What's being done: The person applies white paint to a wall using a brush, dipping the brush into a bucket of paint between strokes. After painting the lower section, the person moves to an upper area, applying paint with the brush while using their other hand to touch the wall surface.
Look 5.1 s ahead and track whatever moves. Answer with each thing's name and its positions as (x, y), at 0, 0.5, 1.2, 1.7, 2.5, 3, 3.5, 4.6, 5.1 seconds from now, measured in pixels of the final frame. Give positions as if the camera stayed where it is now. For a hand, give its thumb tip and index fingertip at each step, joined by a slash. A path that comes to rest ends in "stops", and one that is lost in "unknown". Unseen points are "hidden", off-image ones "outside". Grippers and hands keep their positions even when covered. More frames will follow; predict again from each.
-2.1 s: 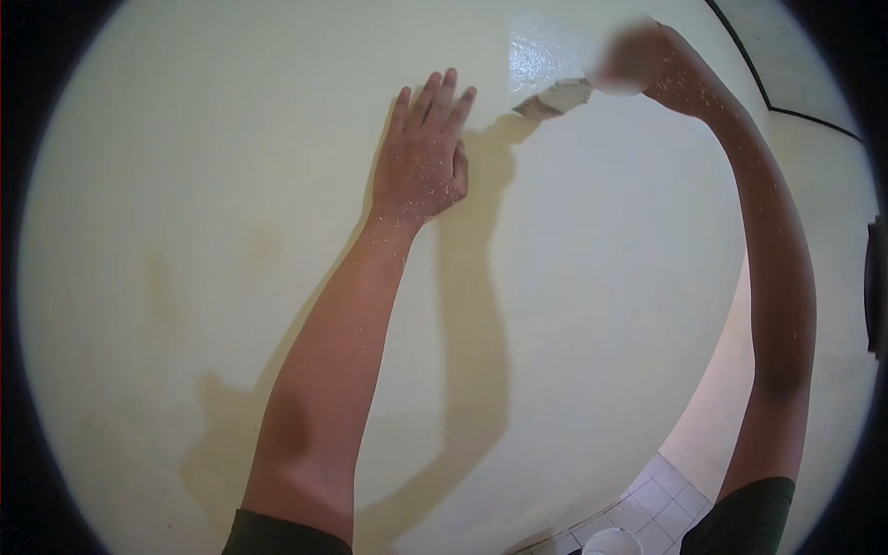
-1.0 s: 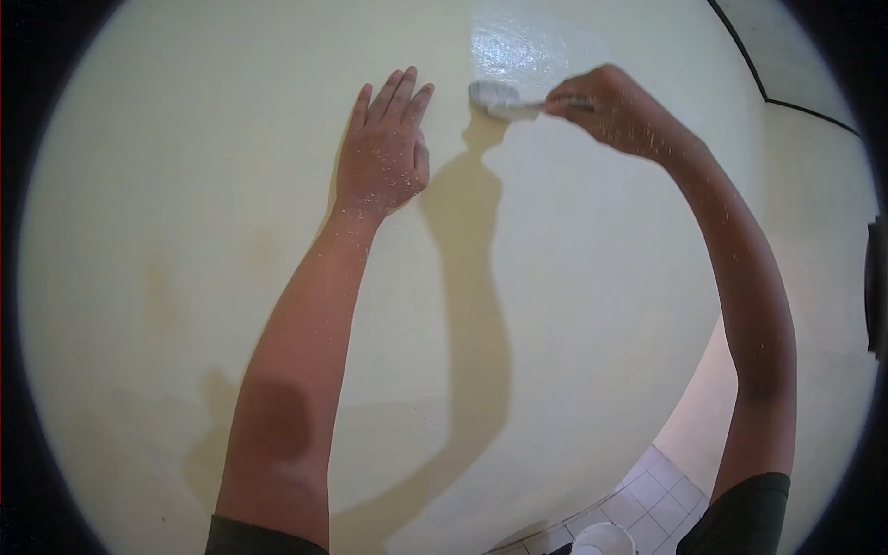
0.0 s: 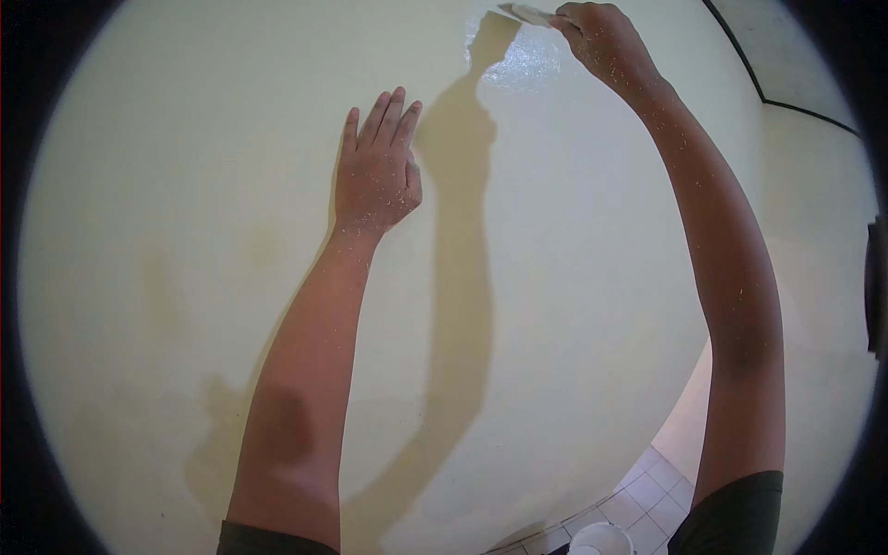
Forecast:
white paint brush: (533, 15) (532, 189) outside (501, 83) (516, 28) (515, 149) (526, 108) (532, 300) (529, 189)
right hand: (559, 28)/(566, 31) (561, 167)/(558, 158) outside (541, 86)/(536, 81) (554, 13)/(555, 16) (561, 145)/(549, 137) (558, 86)/(556, 71) (573, 319)/(568, 313) (571, 179)/(564, 169)

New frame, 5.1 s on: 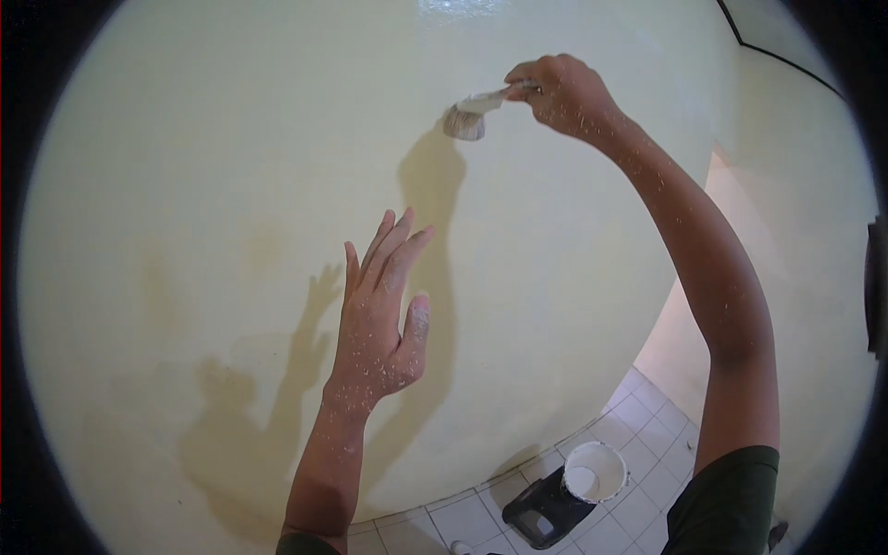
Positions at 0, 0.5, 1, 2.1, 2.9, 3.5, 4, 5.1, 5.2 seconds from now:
white paint brush: (481, 103) outside hidden outside (460, 104) (471, 53) (469, 18) (615, 468) (633, 458)
left hand: (426, 288)/(427, 228) (372, 115)/(381, 62) (374, 144)/(374, 94) (367, 147)/(371, 99) (367, 148)/(371, 96) (368, 147)/(371, 98) (369, 147)/(370, 98) (488, 522)/(510, 510) (500, 519)/(524, 505)
right hand: (523, 91)/(515, 82) outside outside outside (492, 101)/(484, 95) (497, 22)/(488, 5) (510, 27)/(501, 13) (615, 495)/(598, 505) (623, 491)/(606, 500)

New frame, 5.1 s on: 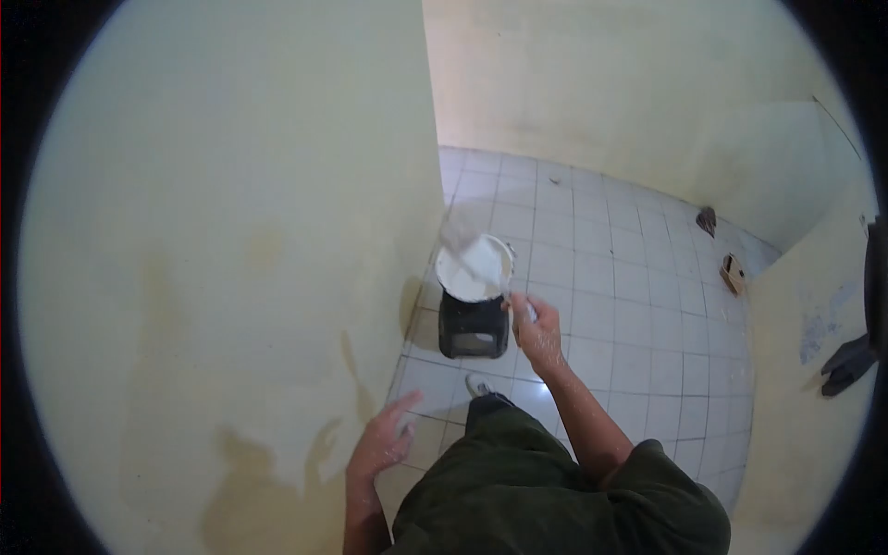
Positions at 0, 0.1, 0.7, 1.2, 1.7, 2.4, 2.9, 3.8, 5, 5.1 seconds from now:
white paint brush: (483, 262) (495, 237) (491, 257) (485, 261) (479, 263) (474, 280) (470, 272) (487, 266) (486, 278) (494, 282)
left hand: (411, 426)/(417, 396) (417, 414)/(424, 381) (459, 315)/(455, 278) (484, 270)/(482, 240) (472, 269)/(467, 247) (473, 272)/(462, 254) (473, 279)/(462, 259) (482, 254)/(478, 223) (478, 276)/(465, 246) (480, 277)/(467, 248)
right hand: (511, 294)/(503, 314) (517, 284)/(506, 306) (501, 265)/(504, 282) (491, 260)/(499, 271) (481, 263)/(490, 274) (472, 276)/(480, 283) (480, 273)/(480, 281) (496, 273)/(495, 283) (502, 286)/(506, 299) (501, 287)/(505, 300)

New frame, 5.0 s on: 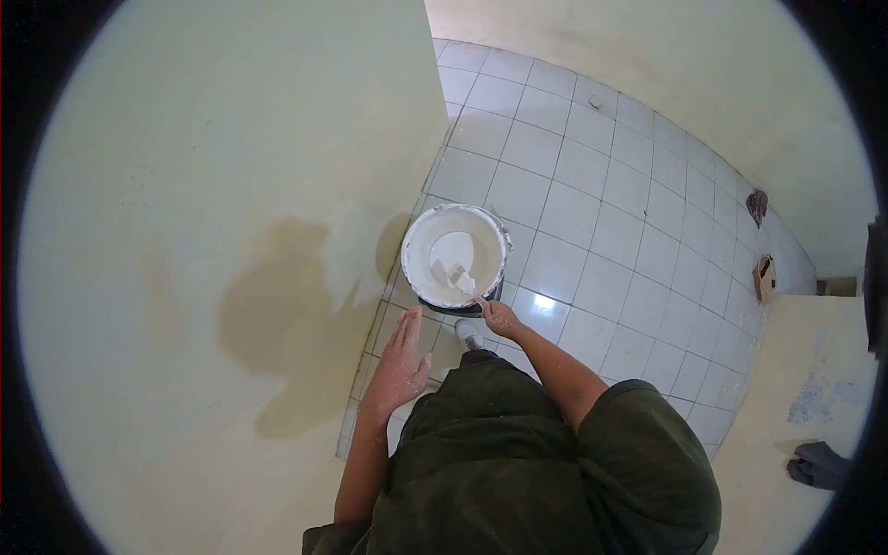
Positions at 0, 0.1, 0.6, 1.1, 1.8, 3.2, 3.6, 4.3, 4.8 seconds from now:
white paint brush: (465, 283) (474, 289) (479, 283) (466, 280) (450, 292) (463, 286) (476, 295) (455, 277) (319, 330)
left hand: (426, 359)/(413, 309) (428, 360)/(417, 310) (438, 363)/(431, 315) (437, 363)/(431, 313) (433, 363)/(427, 313) (432, 366)/(429, 318) (440, 369)/(438, 321) (447, 375)/(438, 324) (383, 435)/(346, 386)
right hand: (481, 302)/(485, 313) (481, 300)/(485, 312) (490, 302)/(487, 318) (476, 304)/(477, 318) (462, 306)/(470, 320) (472, 312)/(472, 318) (481, 314)/(478, 320) (470, 305)/(469, 319) (371, 365)/(379, 378)

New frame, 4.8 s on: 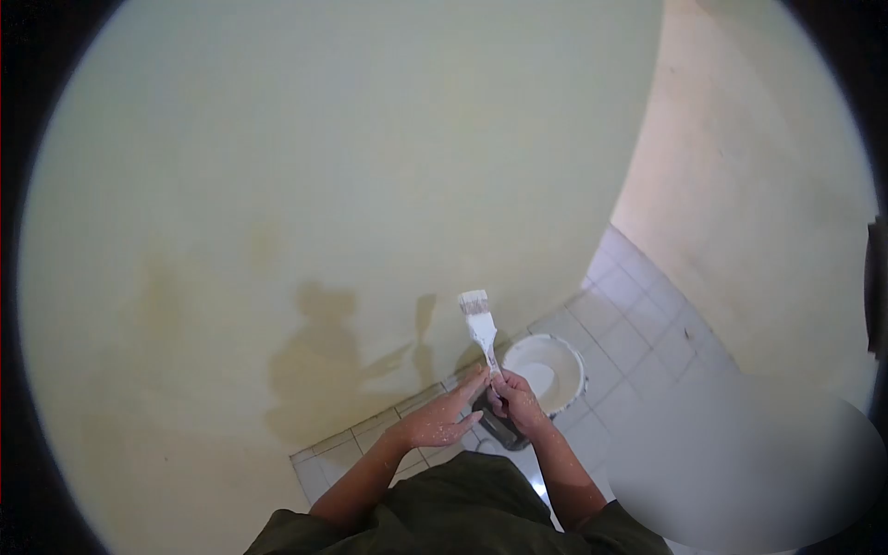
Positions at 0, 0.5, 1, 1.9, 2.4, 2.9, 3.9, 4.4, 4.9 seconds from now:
white paint brush: (481, 329) (309, 410) (291, 435) (114, 172) (136, 183) (181, 260) (203, 262) (117, 184) (91, 151)
left hand: (478, 415)/(482, 367) (331, 479)/(325, 440) (293, 514)/(286, 484) (150, 352)/(143, 318) (147, 277)/(141, 249) (148, 280)/(145, 252) (146, 283)/(151, 269) (144, 281)/(149, 269) (103, 237)/(97, 210)
right hand: (495, 373)/(489, 387) (339, 449)/(336, 461) (306, 491)/(298, 473) (120, 196)/(118, 177) (144, 208)/(143, 200) (184, 271)/(189, 265) (211, 284)/(213, 279) (113, 184)/(115, 177) (94, 167)/(95, 163)

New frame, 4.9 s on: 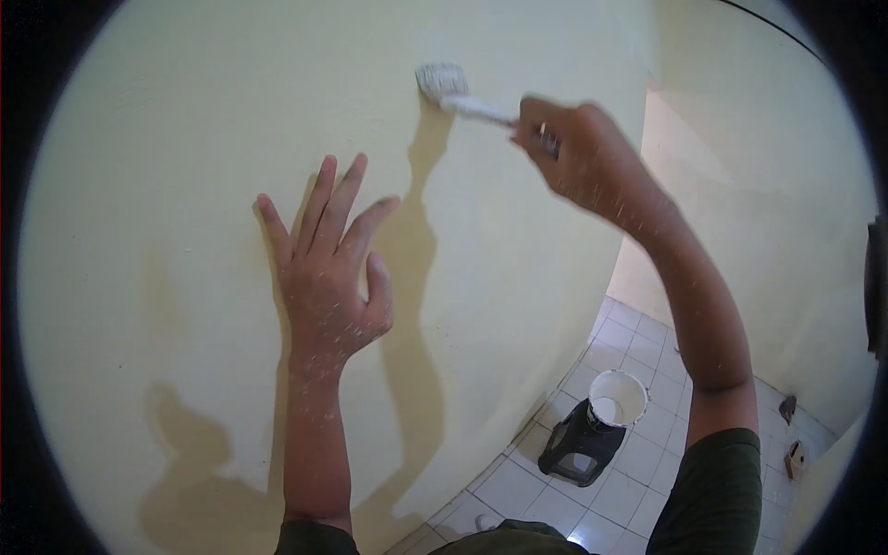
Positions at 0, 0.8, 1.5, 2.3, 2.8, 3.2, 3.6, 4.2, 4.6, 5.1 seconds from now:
white paint brush: (472, 108) (501, 111) (496, 321) (513, 226) (485, 406) (501, 329) (487, 337) (523, 333) (481, 382) (502, 339)
left hand: (366, 259)/(387, 204) (370, 264)/(382, 202) (398, 307)/(411, 255) (430, 407)/(443, 371) (471, 444)/(485, 422) (507, 443)/(521, 425) (505, 450)/(518, 433) (500, 449)/(516, 432) (479, 451)/(495, 432) (476, 471)/(494, 453)
right hand: (523, 141)/(529, 139) (551, 120)/(559, 109) (520, 353)/(524, 348) (541, 265)/(553, 273) (508, 416)/(514, 417) (525, 351)/(531, 346) (518, 364)/(528, 367) (544, 366)/(552, 363) (503, 399)/(514, 404) (522, 363)/(535, 364)

